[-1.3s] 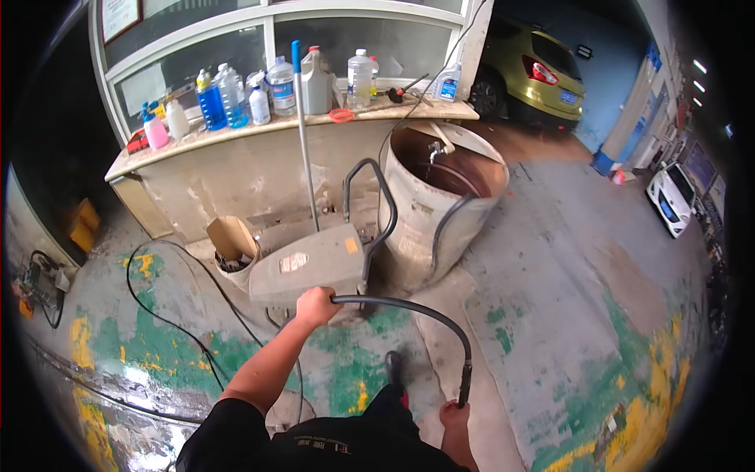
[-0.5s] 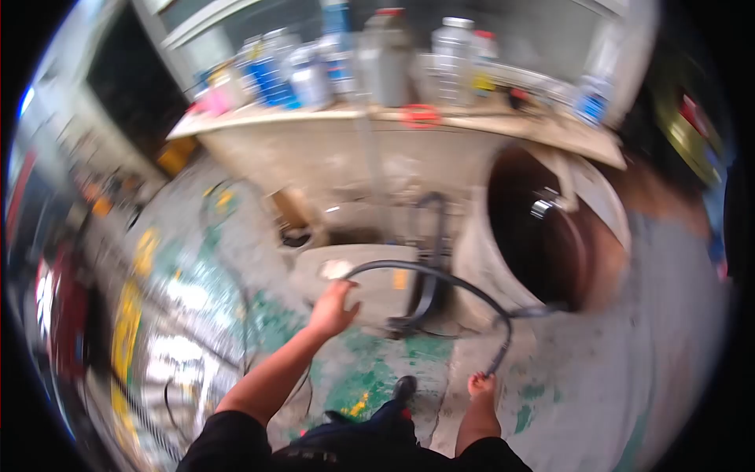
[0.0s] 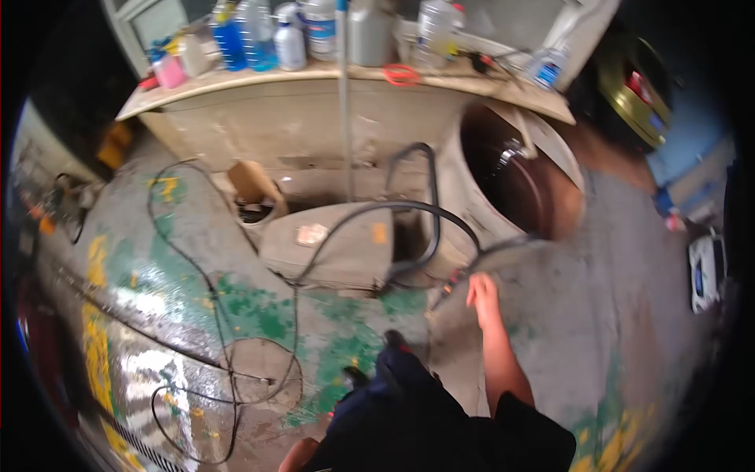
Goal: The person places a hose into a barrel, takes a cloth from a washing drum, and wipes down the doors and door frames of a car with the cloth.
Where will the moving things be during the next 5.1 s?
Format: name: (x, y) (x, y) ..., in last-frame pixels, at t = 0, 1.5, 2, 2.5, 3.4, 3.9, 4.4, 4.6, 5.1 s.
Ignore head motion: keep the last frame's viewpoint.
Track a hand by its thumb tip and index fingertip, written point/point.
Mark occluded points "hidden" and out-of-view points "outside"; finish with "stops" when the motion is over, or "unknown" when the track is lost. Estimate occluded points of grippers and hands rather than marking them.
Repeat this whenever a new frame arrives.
left hand: (321, 449)/(323, 451) (370, 372)/(369, 377) (376, 375)/(375, 379) (383, 376)/(382, 379) (372, 394)/(372, 396) (331, 451)/(336, 450) outside outside (174, 462)/(180, 464)
right hand: (477, 279)/(473, 285) (504, 144)/(512, 136) (504, 144)/(511, 137) (504, 143)/(512, 136) (453, 152)/(449, 144) (317, 411)/(313, 402) (209, 419)/(215, 416) (163, 423)/(168, 420) (157, 381)/(161, 376)

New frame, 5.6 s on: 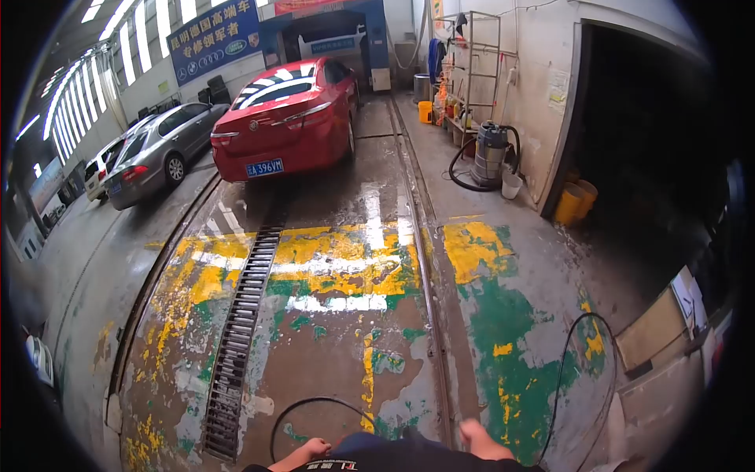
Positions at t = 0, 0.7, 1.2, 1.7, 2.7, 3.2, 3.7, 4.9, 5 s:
left hand: (329, 443)/(327, 449) (344, 243)/(343, 248) (357, 196)/(356, 199) (397, 121)/(397, 122) (421, 60)/(420, 59) (418, 77)/(418, 78) (404, 80)/(405, 83) (398, 70)/(397, 72) (399, 70)/(398, 72)
right hand: (459, 427)/(460, 435) (444, 301)/(446, 306) (410, 154)/(410, 157) (439, 166)/(441, 169) (447, 116)/(448, 117) (435, 106)/(436, 107) (425, 94)/(425, 94) (418, 79)/(418, 80) (420, 76)/(419, 76)

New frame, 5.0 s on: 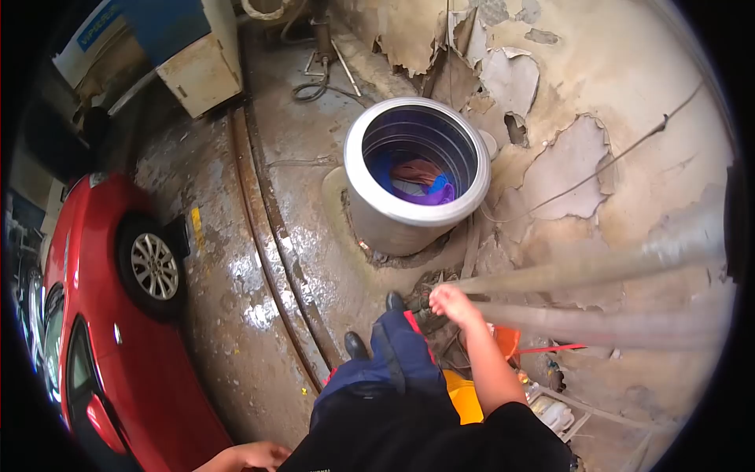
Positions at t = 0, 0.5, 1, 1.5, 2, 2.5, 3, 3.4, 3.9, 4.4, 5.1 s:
brown cloth: (415, 172) (412, 162) (406, 201) (420, 145) (438, 87) (363, 112) (367, 212) (383, 224) (429, 134) (399, 181) (399, 181)
purple cloth: (440, 189) (440, 189) (440, 189) (440, 189) (440, 189) (440, 189) (440, 189) (440, 189) (440, 189) (440, 189) (418, 163)
left hand: (293, 456)/(295, 452) (358, 318)/(361, 322) (370, 294)/(374, 299) (357, 295)/(361, 298) (360, 241)/(361, 237) (376, 183)/(381, 159) (327, 222)/(375, 207) (364, 214)/(385, 212) (401, 241)/(403, 240) (383, 288)/(385, 292) (373, 294)/(379, 299)
right hand: (436, 290)/(433, 297) (424, 156)/(423, 159) (402, 212)/(405, 215) (430, 136)/(430, 140) (465, 63)/(457, 67) (389, 24)/(360, 28) (346, 133)/(344, 144) (403, 210)/(398, 188) (433, 117)/(434, 114) (407, 199)/(406, 202) (425, 160)/(425, 163)

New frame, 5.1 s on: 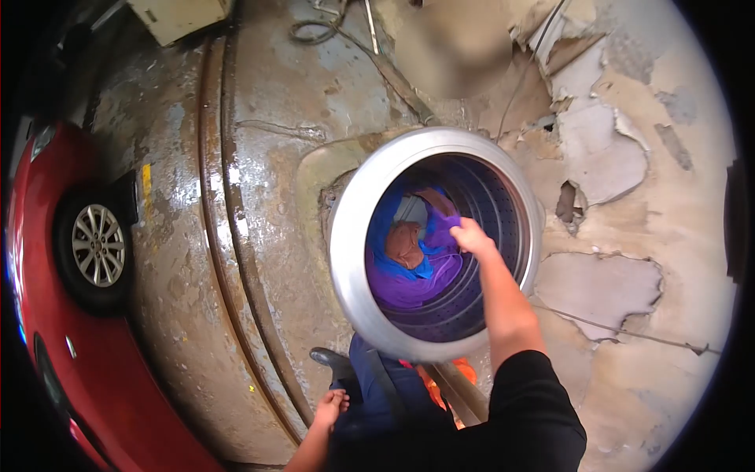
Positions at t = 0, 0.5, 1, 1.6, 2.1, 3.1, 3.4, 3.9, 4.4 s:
purple cloth: (441, 231) outside outside outside outside outside outside outside outside
red front passenger car door: (118, 425) (118, 425) (118, 425) (118, 425) (118, 425) (121, 438) (119, 436) (126, 446) (156, 459)
left hand: (339, 390)/(344, 391) (325, 469)/(368, 459) outside outside outside outside outside outside outside

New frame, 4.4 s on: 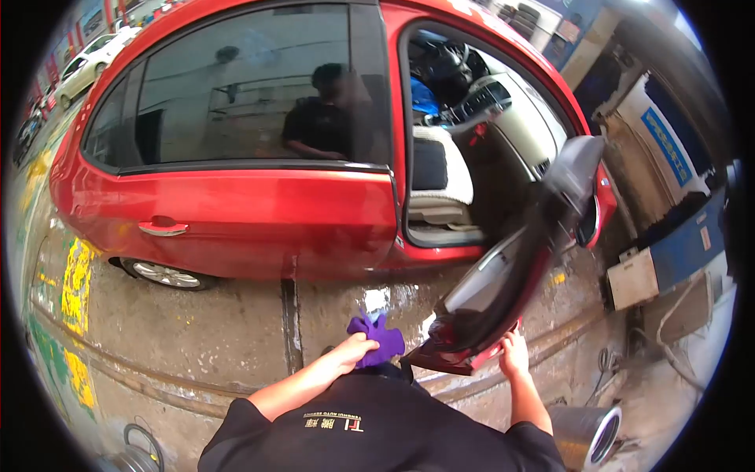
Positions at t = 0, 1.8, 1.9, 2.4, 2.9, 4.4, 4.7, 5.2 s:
purple cloth: (375, 339) (486, 302) (498, 274) (536, 217) (564, 205) (415, 14) (414, 131) (416, 178)
red front passenger car door: (519, 277) (585, 325) stops
left hand: (378, 345)/(385, 342) (490, 306)/(480, 303) (506, 282)/(500, 278) (490, 225)/(489, 228) (482, 227)/(481, 231) (374, 300)/(374, 300) (384, 299)/(383, 301) (380, 320)/(378, 322)
right hand: (505, 350)/(505, 338) (501, 344)/(513, 336) (493, 292)/(509, 274) (547, 219)/(551, 215) (560, 201)/(564, 202) (393, 17)/(401, 9) (398, 137)/(407, 123) (409, 185)/(413, 171)

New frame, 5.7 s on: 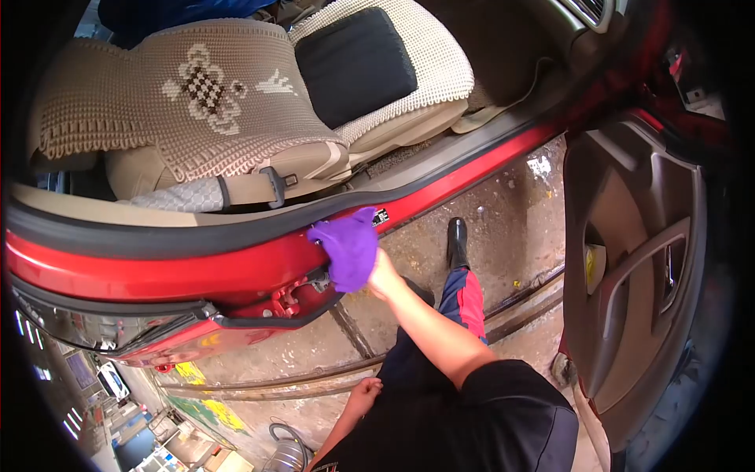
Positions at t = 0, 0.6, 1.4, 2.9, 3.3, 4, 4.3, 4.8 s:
purple cloth: (348, 247) (422, 199) (415, 223) (544, 124) (483, 175) (672, 191) hidden hidden
left hand: (379, 385)/(380, 383) (407, 342)/(410, 341) (454, 103)/(451, 83) (451, 103)/(448, 79) (442, 106)/(441, 82) (648, 196)/(652, 166) unknown
right hand: (348, 258)/(345, 244) (413, 214)/(412, 199) (414, 223)/(418, 223) (543, 128)/(552, 133) (490, 181)/(495, 175) (696, 234)/(707, 211) (587, 378)/(592, 368) (486, 414)/(483, 408)

